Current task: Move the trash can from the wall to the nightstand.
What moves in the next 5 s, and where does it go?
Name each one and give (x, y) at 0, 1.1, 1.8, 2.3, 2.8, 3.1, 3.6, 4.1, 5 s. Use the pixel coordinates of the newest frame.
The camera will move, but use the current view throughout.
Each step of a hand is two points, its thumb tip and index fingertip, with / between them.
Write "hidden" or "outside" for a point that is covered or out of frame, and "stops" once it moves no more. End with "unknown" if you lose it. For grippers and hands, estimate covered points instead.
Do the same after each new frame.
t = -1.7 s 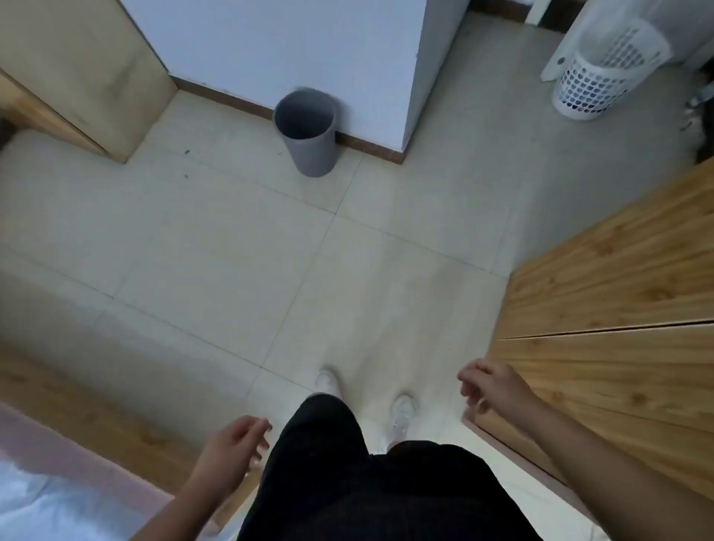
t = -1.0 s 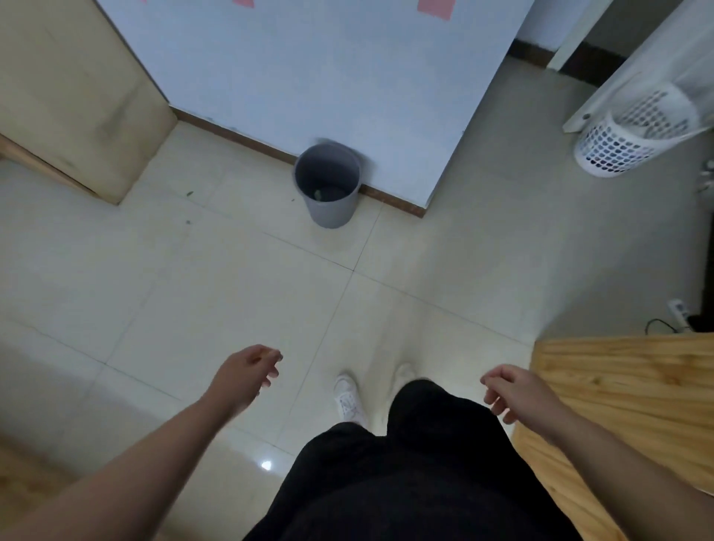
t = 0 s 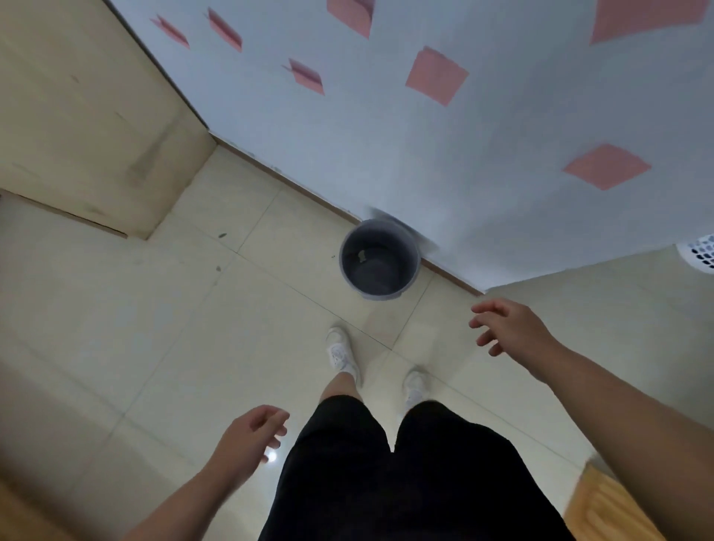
gray plastic trash can: (379, 259) (378, 259) (255, 289) (24, 407) outside outside outside outside outside
left hand: (284, 415)/(287, 425) (347, 278)/(340, 264) (214, 370)/(178, 353) outside outside outside outside outside outside
right hand: (483, 318)/(472, 312) (415, 274)/(413, 270) (317, 264)/(315, 252) (57, 364)/(47, 355) outside outside outside outside outside

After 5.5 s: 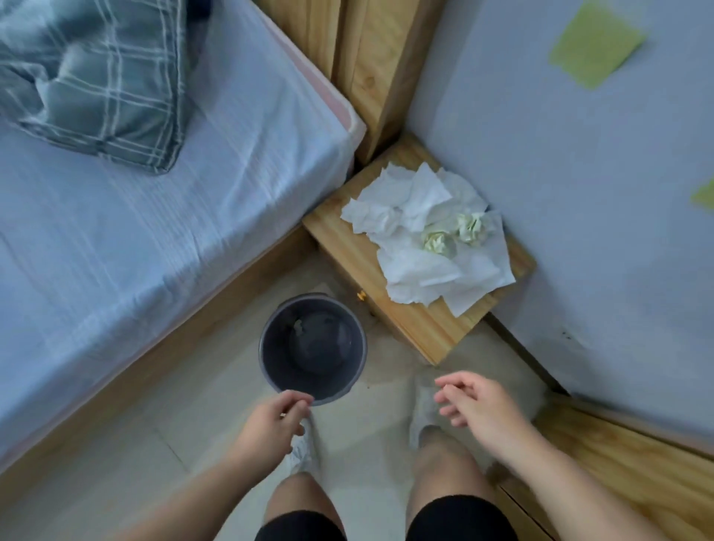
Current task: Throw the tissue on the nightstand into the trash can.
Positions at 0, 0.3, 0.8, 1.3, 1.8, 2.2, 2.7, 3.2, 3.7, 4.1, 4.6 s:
crumpled yellowish paper ball with tissue scrap: (438, 242) (438, 242) (450, 233) (448, 234) (410, 238) (338, 304) (288, 373) (320, 340) hidden hidden hidden
crumpled yellowish paper ball: (472, 228) (472, 228) (465, 227) (482, 212) (491, 189) (405, 243) (331, 336) hidden hidden hidden hidden
small white tissue: (368, 216) (368, 216) (368, 216) (368, 216) (368, 216) (368, 216) (368, 216) (368, 216) (368, 216) (368, 221) (375, 234)
white tissue: (424, 195) (424, 195) (424, 195) (424, 195) (424, 195) (424, 195) (424, 195) (424, 195) (424, 195) (418, 205) (436, 178)
left hand: (301, 404)/(313, 405) (400, 346)/(409, 345) (456, 238)/(448, 212) (462, 229)/(448, 213) (412, 234)/(384, 223) (323, 303)/(313, 300) (276, 372)/(272, 376) (296, 362)/(284, 363) (373, 239)/(365, 226) (385, 234)/(379, 201) (382, 225)/(386, 225)
right hand: (450, 395)/(436, 392) (508, 288)/(506, 281) (472, 239)/(472, 204) (485, 214)/(485, 199) (487, 196)/(495, 175) (399, 255)/(397, 235) (327, 343)/(322, 330) (337, 340)/(332, 322) (419, 216)/(411, 213) (448, 210)/(429, 201) (468, 172)/(451, 174)

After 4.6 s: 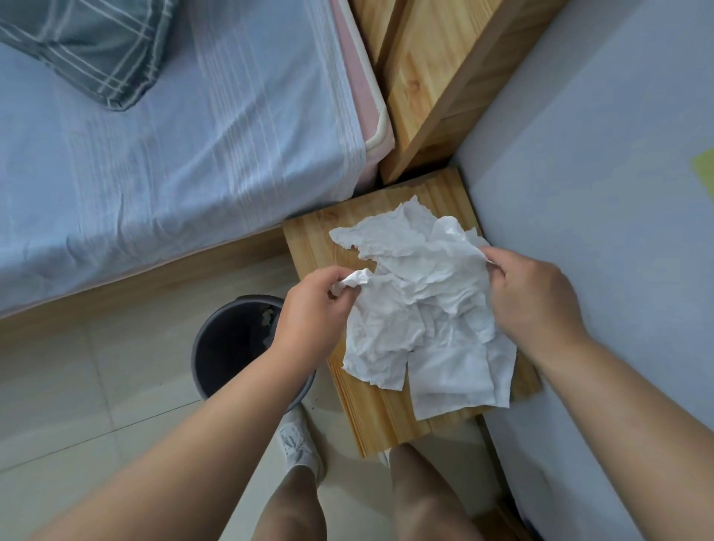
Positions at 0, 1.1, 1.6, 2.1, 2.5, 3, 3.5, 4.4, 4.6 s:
small white tissue: (355, 279) (232, 386) (278, 348) (278, 348) (278, 348) (278, 348) hidden hidden hidden
white tissue: (461, 241) (290, 353) (285, 332) (285, 332) (285, 332) (285, 332) hidden hidden hidden
white tissue: (374, 364) (374, 364) (374, 364) (374, 368) (374, 355) (329, 361) (210, 380) (246, 362) (246, 362)
white tissue: (386, 318) (386, 318) (386, 318) (375, 311) (380, 312) (405, 290) (284, 334) (266, 348) (266, 348)
left hand: (355, 282)/(361, 283) (195, 397)/(205, 389) (250, 382)/(254, 371) (374, 366)/(345, 331) (358, 357)/(355, 331) (309, 377)/(317, 373) (197, 412)/(200, 399) (221, 405)/(224, 398) (249, 376)/(252, 371)
right hand: (497, 262)/(475, 253) (271, 377)/(274, 370) (284, 396)/(279, 389) (394, 345)/(384, 306) (400, 322)/(393, 320) (434, 307)/(437, 326) (302, 328)/(298, 348) (261, 374)/(271, 362) (285, 365)/(283, 362)

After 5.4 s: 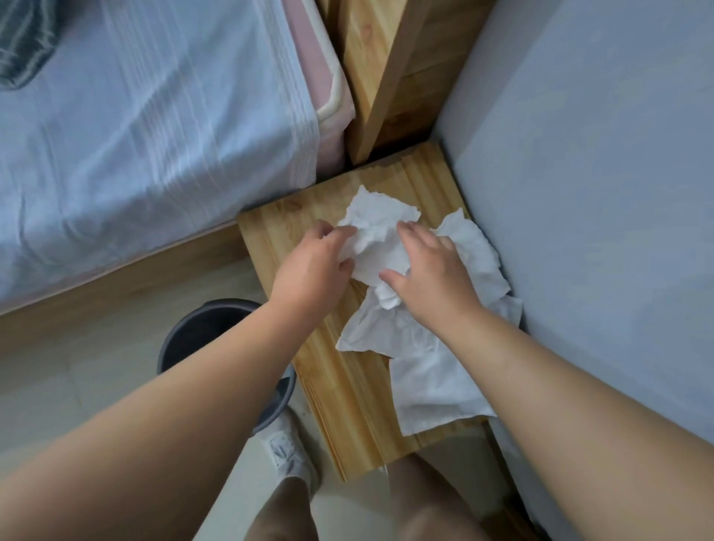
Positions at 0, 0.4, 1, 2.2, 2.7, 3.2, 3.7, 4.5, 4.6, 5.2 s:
small white tissue: (357, 236) (289, 262) (168, 413) hidden hidden hidden hidden hidden hidden hidden
white tissue: (388, 229) (357, 253) (228, 392) (239, 376) hidden hidden hidden hidden hidden hidden
white tissue: (424, 274) (424, 274) (424, 274) (424, 274) (419, 285) (347, 248) (190, 324) (222, 363) (222, 363) hidden
white tissue: (469, 248) (469, 248) (469, 248) (469, 248) (451, 257) (426, 250) (345, 256) (259, 344) stops
white tissue: (377, 327) (377, 327) (377, 327) (377, 327) (377, 327) (377, 327) (377, 327) (377, 327) (377, 327) (411, 332)
white tissue: hidden hidden hidden hidden hidden (452, 250) (452, 250) (452, 250) (452, 250) (429, 263)
left hand: (349, 256)/(350, 225) (286, 269)/(297, 272) (177, 429)/(185, 424) (350, 353)/(352, 334) (399, 295)/(404, 273) (332, 279)/(333, 291) (154, 380)/(164, 351) (185, 421)/(184, 406) (199, 416)/(207, 403) (389, 342)/(381, 306)
right hand: (382, 272)/(402, 224) (387, 242)/(386, 251) (255, 373)/(239, 365) (447, 356)/(439, 345) (446, 298)/(453, 254) (470, 270)/(460, 261) (346, 295)/(316, 268) (245, 388)/(250, 367) (249, 403)/(250, 386) (463, 290)/(466, 262)

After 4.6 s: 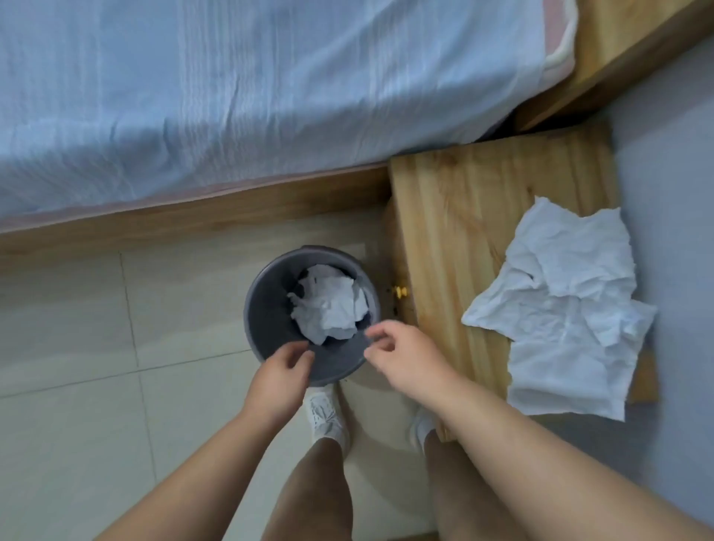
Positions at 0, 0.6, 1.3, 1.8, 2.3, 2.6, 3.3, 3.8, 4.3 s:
white tissue: (513, 307) (525, 309) (511, 286) (436, 290) (297, 309) (287, 319) hidden hidden hidden
white tissue: (569, 248) (546, 249) (574, 225) (588, 254) (386, 283) (347, 307) hidden hidden hidden
white tissue: hidden hidden hidden (537, 247) (537, 247) (537, 247) (537, 247) (544, 238) (498, 259)
small white tissue: (610, 318) (610, 318) (610, 318) (610, 318) (610, 318) (610, 318) (610, 318) (614, 302) (615, 277)
left hand: (306, 350)/(308, 340) (524, 313)/(519, 277) (498, 279)/(512, 279) (408, 299)/(421, 296) (267, 337)/(272, 336) (259, 347)/(269, 343) (439, 290)/(444, 286) (541, 293)/(565, 255) (492, 272)/(503, 270)
right hand: (366, 345)/(363, 331) (611, 276)/(616, 250) (691, 245)/(674, 254) (640, 262)/(626, 270) (383, 282)/(374, 290) (348, 312)/(345, 306) (513, 308)/(502, 301) (609, 326)/(623, 291) (625, 288)/(608, 287)

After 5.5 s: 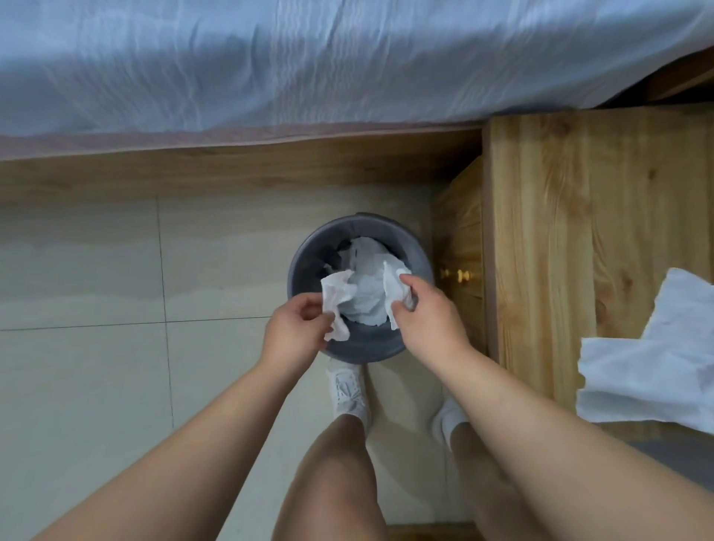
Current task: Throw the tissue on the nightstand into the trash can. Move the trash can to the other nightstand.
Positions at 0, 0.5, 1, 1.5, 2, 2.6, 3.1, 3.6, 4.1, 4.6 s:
gray plastic trash can: (360, 288) (360, 288) (360, 288) (360, 288) (360, 288) (360, 288) (360, 288) (345, 297) hidden hidden
folded white tissue: (636, 379) (636, 379) (650, 380) (578, 374) (389, 304) (322, 297) hidden hidden hidden hidden
square white tissue: (686, 312) (686, 312) (699, 324) (659, 349) (493, 316) (371, 287) (350, 284) hidden hidden hidden
left hand: (327, 314)/(329, 302) (407, 315)/(409, 306) (646, 423)/(683, 384) (546, 371)/(558, 363) (377, 323)/(378, 350) (324, 319)/(321, 303) (289, 305)/(275, 294) (281, 331)/(278, 300) unknown
right hand: (396, 298)/(401, 271) (490, 299)/(488, 291) outside (713, 364)/(689, 349) (536, 315)/(516, 305) (387, 309)/(394, 288) (419, 299)/(431, 285) (413, 318)/(404, 297) unknown

